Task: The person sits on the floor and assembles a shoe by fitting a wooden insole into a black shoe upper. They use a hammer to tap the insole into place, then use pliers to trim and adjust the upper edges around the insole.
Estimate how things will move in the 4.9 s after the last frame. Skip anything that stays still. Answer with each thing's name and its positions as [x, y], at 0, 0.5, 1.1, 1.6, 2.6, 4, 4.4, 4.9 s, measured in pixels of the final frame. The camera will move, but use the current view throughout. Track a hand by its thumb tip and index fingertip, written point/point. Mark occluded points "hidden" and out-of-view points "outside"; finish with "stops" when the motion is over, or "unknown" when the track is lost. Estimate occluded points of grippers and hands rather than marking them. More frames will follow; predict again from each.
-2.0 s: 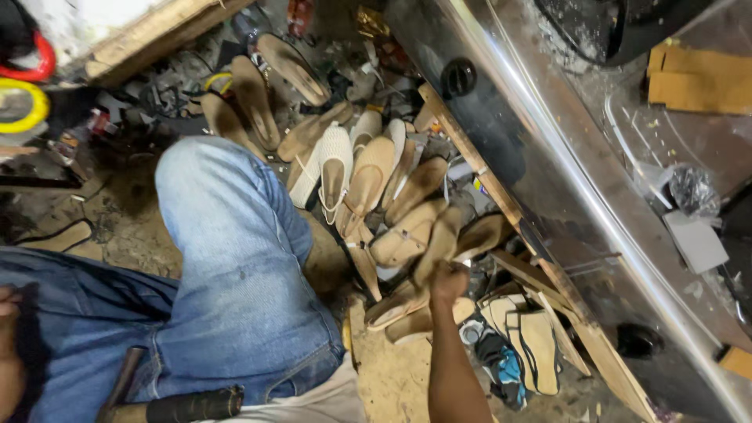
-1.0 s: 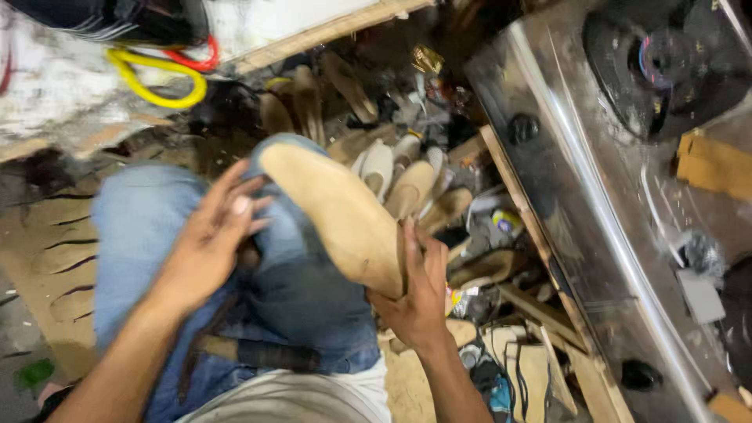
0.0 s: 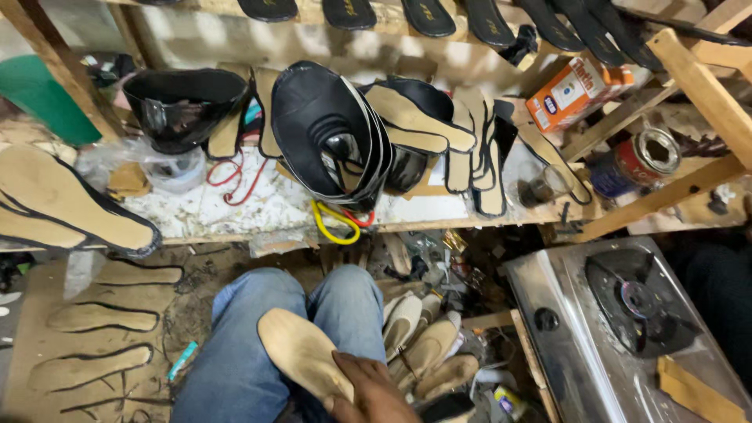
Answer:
wooden shoe last: [308, 356] [317, 354] [313, 356] [313, 365] [312, 372] stops
stack of black insoles: hidden hidden hidden outside [332, 249] [421, 341] [451, 347] [467, 358]
left hand: outside/[354, 390] [275, 341]/[284, 324] [254, 363]/[263, 339] [260, 340]/[272, 325] [327, 283]/[303, 226] [411, 315]/[438, 342] [433, 337]/[457, 334] [441, 359]/[458, 361]
right hand: [334, 404]/[338, 355] [525, 194]/[530, 167] [485, 57]/outside outside [325, 339]/[364, 267] outside outside outside/[481, 409]

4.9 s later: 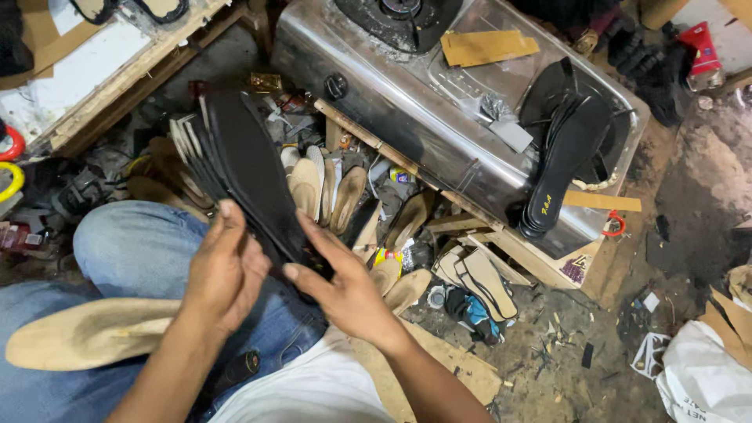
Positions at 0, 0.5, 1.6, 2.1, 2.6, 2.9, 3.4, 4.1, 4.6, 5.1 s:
wooden shoe last: [94, 333] [94, 333] [94, 333] [94, 333] [94, 333] [94, 333] [25, 290] [26, 327] [28, 339] outside
black insole with tan underside: hidden hidden hidden [179, 203] outside outside outside [55, 315] [56, 322] [25, 331]
stack of black insoles: [249, 182] [276, 210] [189, 202] [432, 136] hidden hidden hidden hidden hidden hidden
small bunch of black insoles: hidden [598, 140] [556, 165] [556, 165] hidden hidden hidden hidden hidden hidden
left hand: [227, 205]/[262, 190] [224, 194]/[290, 186] [170, 219]/[216, 197] [155, 210]/[211, 184] outside outside outside/[35, 286] [44, 348]/outside [42, 388]/outside outside
right hand: [286, 272]/[295, 213] [542, 189]/[575, 171] [225, 295]/[233, 221] [456, 190]/[465, 162] [455, 169]/[490, 145] [238, 296]/[212, 245] [126, 266]/[103, 279] [94, 356]/[1, 284] [74, 358]/[5, 316] [41, 366]/outside

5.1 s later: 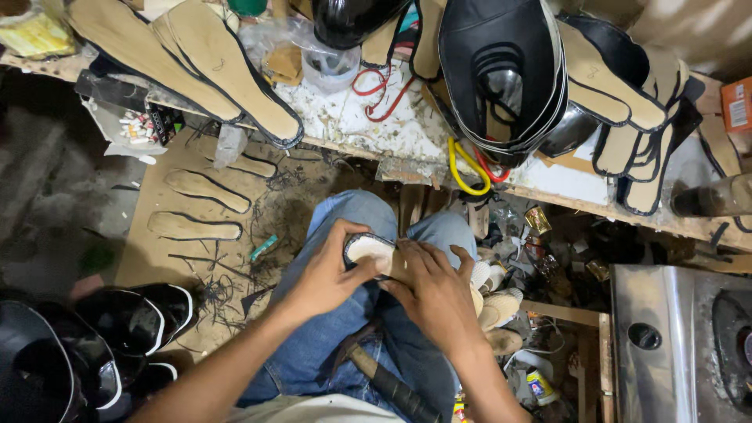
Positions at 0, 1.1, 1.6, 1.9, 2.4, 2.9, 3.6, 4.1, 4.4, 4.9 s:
wooden shoe last: [411, 273] [404, 252] [404, 248] [402, 253] [422, 268] [429, 273] [430, 272] [430, 277] [432, 282] [423, 280]
black insole with tan underside: [402, 266] [406, 260] [406, 257] [404, 259] [417, 270] [416, 280] [418, 277] [418, 275] [419, 274] [409, 270]
left hand: [376, 262]/[362, 230] [383, 240]/[378, 224] [379, 238]/[375, 221] [379, 239]/[374, 222] [386, 253]/[382, 235] [383, 269]/[379, 252] [389, 266]/[384, 248] [388, 261]/[381, 243] [385, 257]/[379, 239] [390, 266]/[412, 237]
right hand: [383, 288]/[402, 243] [393, 100]/[393, 91] [386, 102]/[390, 93] [400, 101]/[399, 91] [446, 289]/[442, 279] [423, 287]/[424, 278] [416, 272]/[421, 265] [413, 270]/[412, 258] [412, 269]/[414, 249] [401, 294]/[416, 249]

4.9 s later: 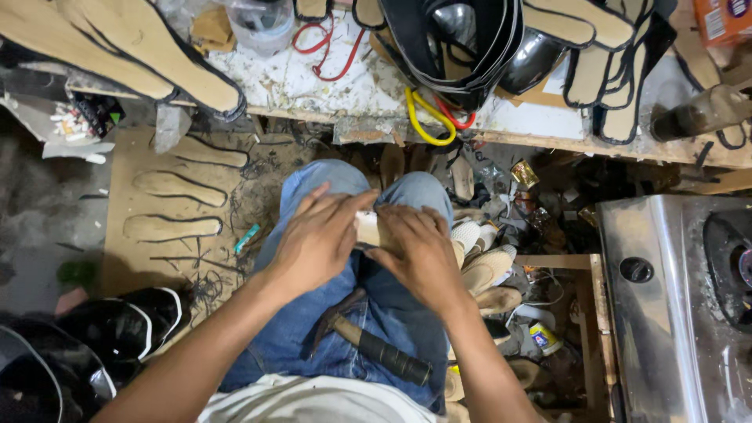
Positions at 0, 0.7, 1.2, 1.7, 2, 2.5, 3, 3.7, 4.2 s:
wooden shoe last: [378, 233] [396, 245] [388, 244] [391, 245] [388, 241] [388, 240] [390, 239] [389, 237] [371, 233]
hammer with black grip: [368, 343] [389, 327] [394, 249] [391, 247] [410, 248] [401, 245] [397, 254] [343, 326] [343, 326]
black insole with tan underside: [374, 229] [396, 241] [385, 239] [389, 241] [385, 238] [385, 235] [386, 235] [390, 233] [369, 229]
left hand: [351, 227]/[369, 193] [360, 217]/[357, 193] [351, 217]/[348, 192] [350, 219]/[348, 195] [354, 217]/[346, 192] [354, 218]/[346, 194] [354, 219]/[346, 199] [347, 213]/[352, 189] [426, 289]/[458, 229]
right hand: [370, 256]/[380, 207] [400, 346]/[398, 322] [395, 284]/[407, 244] [396, 292]/[401, 253] [408, 281]/[421, 241] [403, 276]/[412, 237] [408, 285]/[416, 249] [454, 266]/[461, 249] [455, 276]/[457, 252]

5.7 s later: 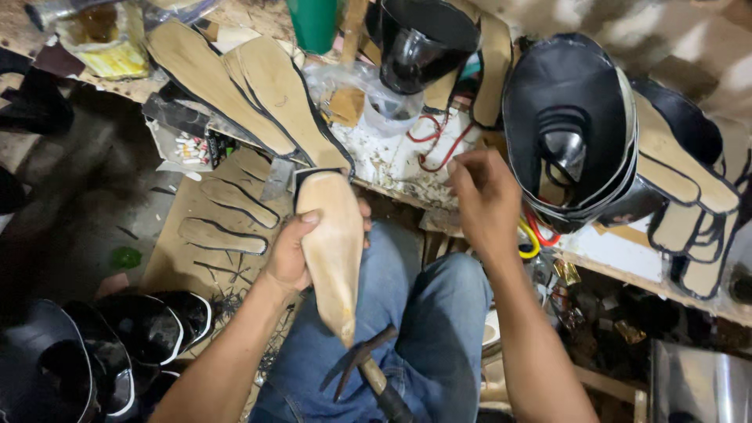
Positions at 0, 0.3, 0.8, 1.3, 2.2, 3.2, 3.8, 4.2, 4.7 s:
wooden shoe last: [333, 253] [436, 307] [442, 332] [440, 330] [432, 331] [424, 324] [443, 304] [328, 294] [322, 281]
hammer with black grip: [378, 382] [378, 382] [378, 382] [378, 382] [510, 388] [501, 392] outside stops
scissors with yellow and red handles: [535, 233] [535, 233] [535, 233] [535, 233] [535, 233] [535, 233] [535, 233] [511, 223] [525, 208]
black insole with tan underside: [317, 175] [434, 299] [441, 326] [439, 325] [432, 326] [424, 319] [445, 298] hidden hidden
left hand: [319, 215]/[358, 195] [481, 347]/[518, 299] [485, 391]/[514, 338] [475, 385]/[504, 336] [472, 389]/[498, 335] [467, 379]/[488, 327] [487, 331]/[508, 273] [292, 229]/[348, 215] [306, 213]/[326, 206]
right hand: [455, 167]/[460, 165] [560, 291]/[576, 282] [515, 370]/[512, 366] [506, 373]/[511, 363] outside/[545, 404] outside/[523, 395] outside [521, 235]/[520, 219] [540, 215]/[539, 208]

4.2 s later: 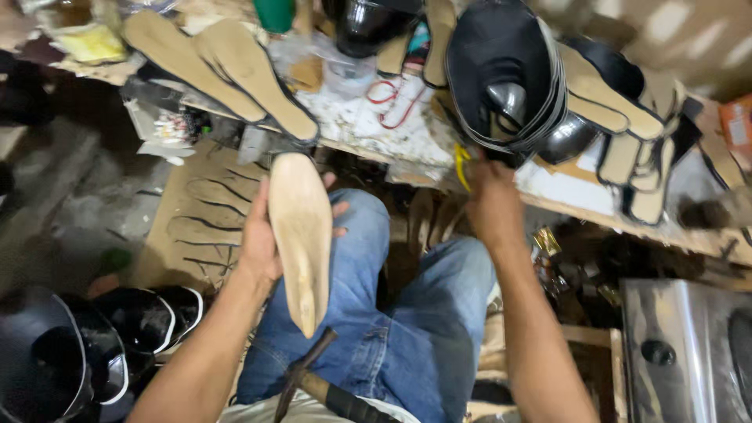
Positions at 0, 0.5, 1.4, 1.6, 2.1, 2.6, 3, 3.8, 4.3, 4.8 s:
wooden shoe last: [301, 239] [297, 233] [326, 230] [331, 246] [325, 261] [339, 268] [349, 281] [326, 270] [329, 290] [299, 226]
scissors with yellow and red handles: [466, 168] [482, 158] [435, 243] [425, 262] [387, 271] [398, 279] [403, 281] [418, 295] [434, 267] [452, 274]
black insole with tan underside: hidden hidden [328, 139] [346, 178] [349, 180] [357, 186] [375, 215] [365, 226] [386, 236] hidden
left hand: [262, 176]/[314, 165] [276, 167]/[296, 165] [311, 174]/[340, 161] [343, 208]/[346, 178] [318, 200]/[333, 186] [337, 215]/[349, 196] [349, 232]/[362, 208] [366, 258]/[372, 238] [379, 262]/[387, 213] [355, 295]/[361, 224]
right hand: [475, 175]/[474, 162] [492, 158]/[493, 156] [418, 251]/[435, 231] [399, 278]/[406, 265] [360, 327]/[399, 251] [377, 321]/[408, 271] [390, 313]/[414, 265] [429, 321]/[430, 286] [411, 293]/[417, 262] [423, 262]/[418, 252]

